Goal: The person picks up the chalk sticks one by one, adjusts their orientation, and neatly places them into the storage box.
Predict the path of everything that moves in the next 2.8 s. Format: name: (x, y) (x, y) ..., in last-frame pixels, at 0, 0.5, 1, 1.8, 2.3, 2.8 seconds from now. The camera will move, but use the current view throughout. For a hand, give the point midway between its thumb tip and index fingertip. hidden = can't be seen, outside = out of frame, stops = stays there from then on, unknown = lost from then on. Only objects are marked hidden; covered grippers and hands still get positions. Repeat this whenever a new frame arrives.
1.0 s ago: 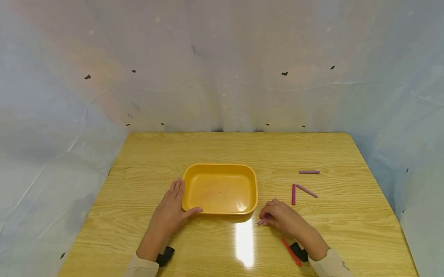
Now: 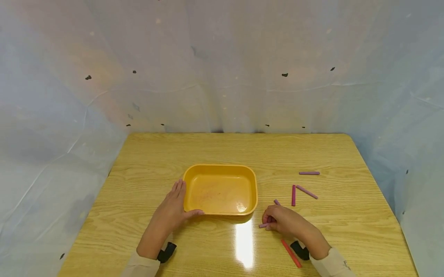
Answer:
mauve chalk stick: (268, 224) (267, 222) (270, 208) (275, 199) (275, 194) (274, 191)
right hand: (263, 227) (262, 224) (268, 209) (272, 195) (273, 190) (273, 187)

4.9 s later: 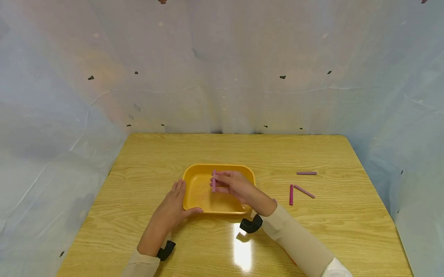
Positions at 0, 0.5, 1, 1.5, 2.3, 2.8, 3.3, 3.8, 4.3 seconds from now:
mauve chalk stick: (214, 181) (207, 175) (206, 183) (206, 189) stops
right hand: (211, 177) (203, 172) (202, 180) (202, 186) stops

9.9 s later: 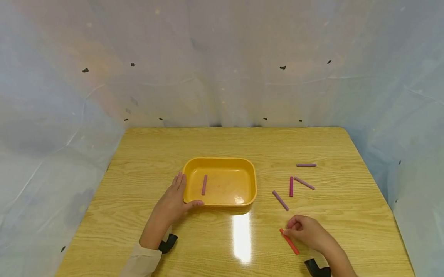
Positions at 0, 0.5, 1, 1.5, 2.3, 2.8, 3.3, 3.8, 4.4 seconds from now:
red chalk stick: (289, 242) (290, 241) (291, 240) (291, 239) (284, 225) (283, 213) (283, 193) (272, 186) (257, 180)
right hand: (283, 233) (283, 236) (284, 237) (283, 235) (280, 219) (280, 206) (283, 188) (271, 181) (253, 175)

